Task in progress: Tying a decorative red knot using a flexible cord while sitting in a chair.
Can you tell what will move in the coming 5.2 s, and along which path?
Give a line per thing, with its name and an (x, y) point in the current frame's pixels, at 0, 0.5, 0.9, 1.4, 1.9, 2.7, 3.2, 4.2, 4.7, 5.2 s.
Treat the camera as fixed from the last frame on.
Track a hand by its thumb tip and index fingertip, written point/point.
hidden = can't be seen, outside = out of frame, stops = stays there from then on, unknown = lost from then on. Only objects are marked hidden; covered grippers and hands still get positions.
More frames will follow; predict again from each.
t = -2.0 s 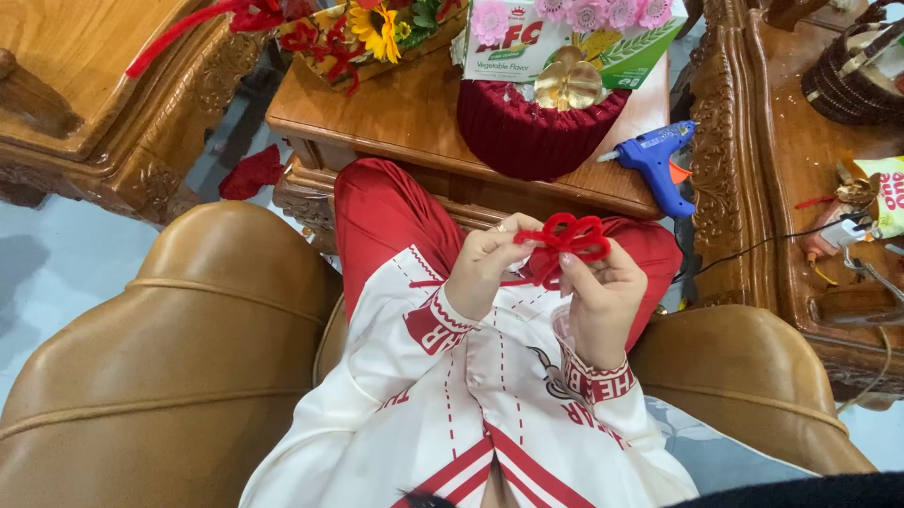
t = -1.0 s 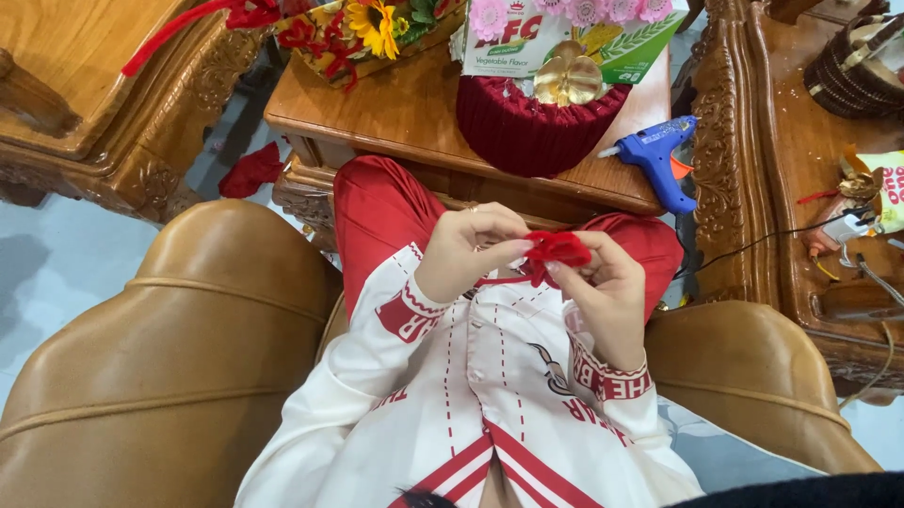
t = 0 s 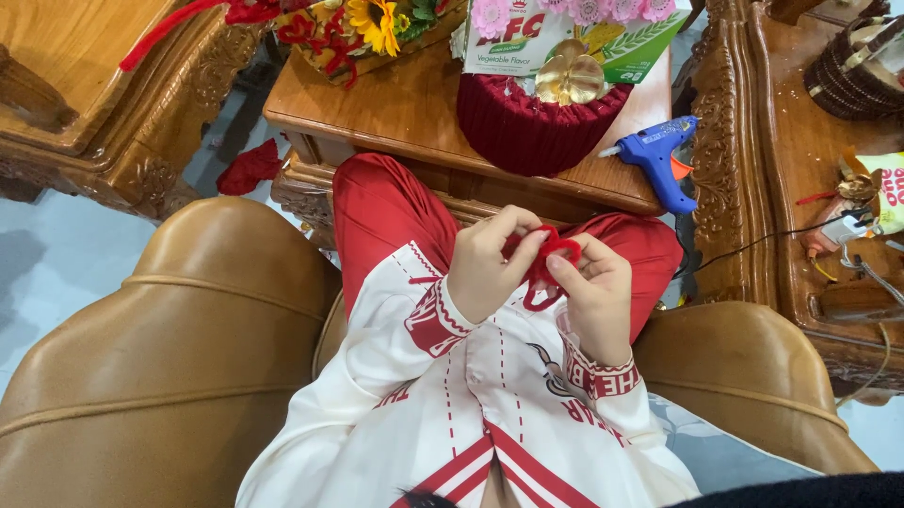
red fuzzy cord: (549, 260) (551, 264) (554, 250) (556, 249) (565, 251) (565, 251) (568, 251) (565, 252) (543, 228) (534, 237)
left hand: (542, 230)/(539, 231) (544, 230)/(544, 234) (531, 241)/(525, 217) (530, 249)/(531, 236) (526, 268)/(538, 273) (539, 269)/(537, 252) (530, 248)/(539, 239) (546, 251)/(540, 239) (532, 232)/(520, 217) (543, 252)/(536, 220)
right hand: (549, 256)/(551, 260) (534, 259)/(547, 241) (546, 246)/(571, 218) (553, 244)/(597, 208) (571, 242)/(602, 218) (572, 240)/(612, 218) (572, 240)/(615, 232) (571, 244)/(610, 239) (521, 250)/(586, 228) (551, 249)/(563, 229)

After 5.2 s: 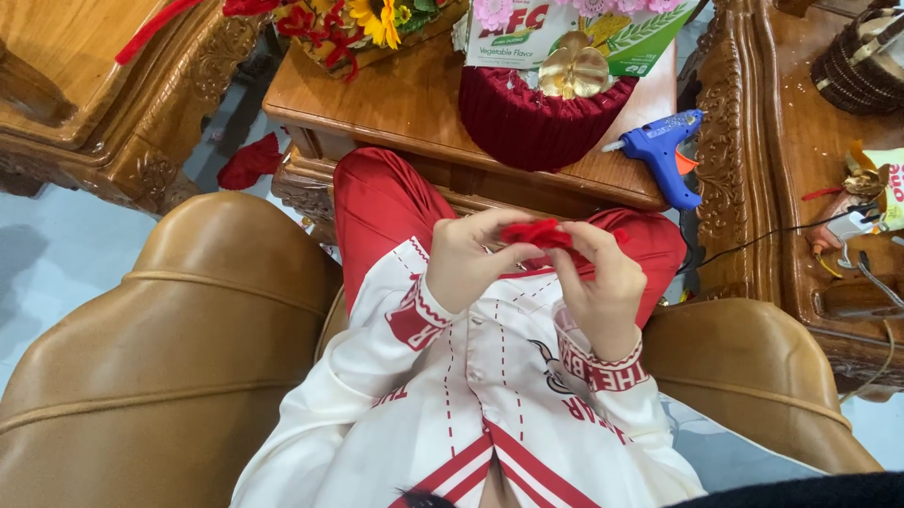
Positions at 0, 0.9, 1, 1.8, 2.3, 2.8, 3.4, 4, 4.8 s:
red fuzzy cord: (537, 234) (539, 227) (538, 228) (534, 220) (539, 226) (541, 238) (543, 238) (546, 256) (545, 270)
left hand: (546, 250)/(539, 217) (538, 239)/(532, 224) (536, 239)/(528, 222) (521, 219)/(512, 204) (531, 224)/(521, 207) (530, 232)/(521, 213) (560, 257)/(543, 209) (552, 264)/(550, 238) (548, 280)/(549, 269)
right hand: (554, 247)/(566, 227) (557, 225)/(556, 232) (554, 229)/(554, 233) (554, 225)/(559, 222) (566, 228)/(553, 229) (580, 232)/(572, 228) (568, 221)/(568, 222) (572, 229)/(572, 229) (574, 252)/(566, 233)

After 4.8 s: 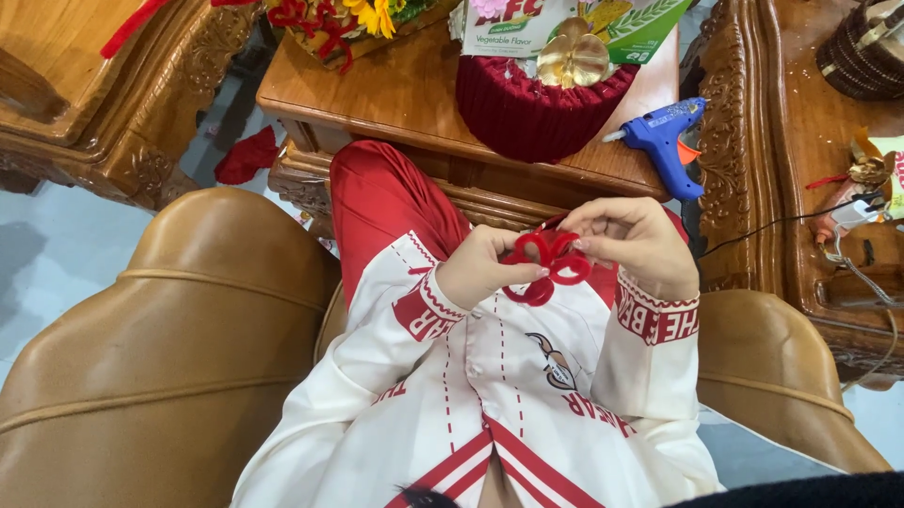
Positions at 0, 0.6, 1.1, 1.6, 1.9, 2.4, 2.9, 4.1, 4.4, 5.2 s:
red fuzzy cord: (544, 264) (550, 258) (544, 248) (542, 241) (537, 252) (539, 222) (540, 244) (534, 227) (534, 227) (523, 229)
left hand: (547, 275)/(548, 263) (552, 268)/(552, 259) (541, 259)/(538, 245) (549, 249)/(550, 230) (547, 252)/(543, 241) (548, 228)/(540, 216) (542, 215)/(543, 208) (524, 220)/(536, 219) (479, 193)/(503, 204) (417, 166)/(431, 188)
right hand: (573, 246)/(564, 227) (568, 241)/(566, 227) (560, 233)/(565, 225) (560, 240)/(580, 213) (564, 240)/(578, 223) (544, 237)/(561, 204) (532, 242)/(534, 223) (551, 224)/(555, 197) (565, 217)/(562, 210) (542, 233)/(545, 208)

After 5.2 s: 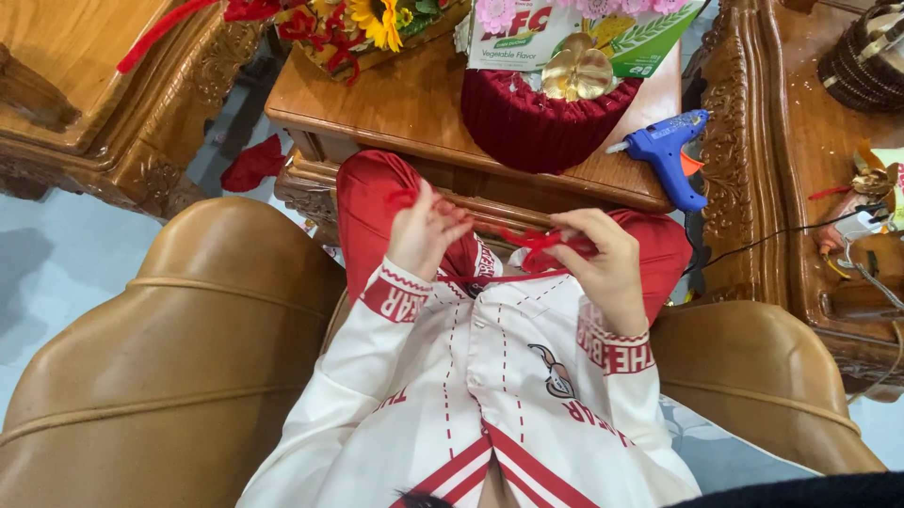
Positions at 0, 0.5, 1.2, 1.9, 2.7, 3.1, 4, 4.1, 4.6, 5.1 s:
red fuzzy cord: (528, 240) (547, 245) (571, 256) (550, 250) (555, 232) (547, 250) (557, 236) stops
left hand: (424, 178)/(437, 199) (564, 269)/(548, 258) (546, 251)/(554, 255) (538, 249)/(541, 251) (558, 244)/(552, 232) (542, 233)/(545, 210) (534, 245)/(543, 235) (532, 246)/(544, 243) (531, 241)/(553, 249) (545, 246)/(552, 228)
right hand: (547, 244)/(550, 220) (552, 249)/(561, 245) (578, 239)/(578, 244) (578, 249)/(580, 231) (563, 238)/(566, 229) (571, 245)/(564, 243) (567, 239)/(567, 234) (566, 240)/(566, 235) (558, 248)/(562, 238) (554, 246)/(558, 242)

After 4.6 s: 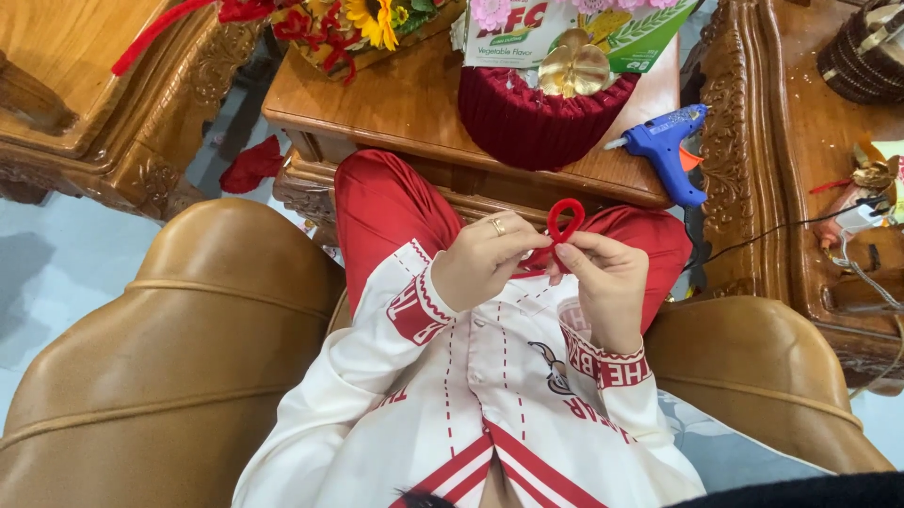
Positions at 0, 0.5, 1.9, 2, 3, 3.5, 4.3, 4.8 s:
red fuzzy cord: (555, 240) (552, 240) (552, 242) (547, 243) (541, 242) (534, 245) stops
left hand: (526, 240)/(549, 248) (541, 245)/(548, 227) (532, 228)/(535, 221) (528, 222)/(533, 218) (533, 226)/(537, 199) (521, 220)/(531, 203) (514, 231)/(525, 218) (509, 233)/(524, 218)
right hand: (555, 246)/(558, 236) (550, 245)/(555, 241) (554, 245)/(552, 248) (548, 245)/(545, 248) (549, 241)/(547, 228) (542, 243)/(538, 231) (538, 246)/(537, 233) (535, 249)/(534, 231)

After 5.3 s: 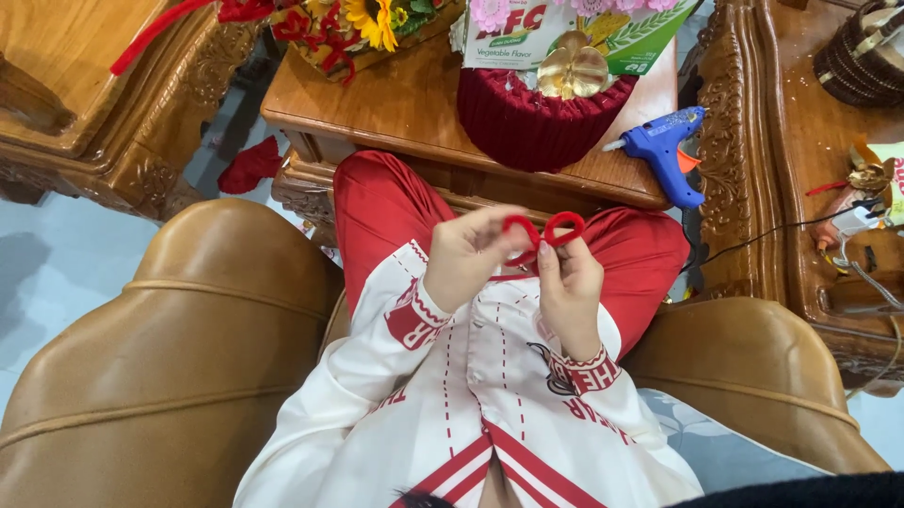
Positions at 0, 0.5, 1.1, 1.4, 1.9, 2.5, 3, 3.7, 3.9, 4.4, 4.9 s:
red fuzzy cord: (541, 238) (534, 237) (536, 229) (540, 233) (552, 241) (552, 246) (543, 239) (530, 236) (527, 231) stops
left hand: (531, 242)/(531, 212) (519, 241)/(527, 223) (523, 230)/(519, 201) (524, 235)/(524, 209) (538, 238)/(535, 241) (548, 259)/(540, 241) (531, 243)/(533, 233) (541, 251)/(530, 237) (536, 248)/(526, 224) (524, 244)/(516, 242) (521, 232)/(516, 236)
right hand: (546, 245)/(539, 233) (524, 241)/(523, 231) (548, 246)/(549, 228) (539, 244)/(548, 228) (540, 255)/(556, 230) (537, 257)/(553, 230) (552, 249)/(564, 239) (533, 252)/(545, 246) (532, 253)/(545, 248) (525, 271)/(535, 243) (552, 228)/(552, 234)

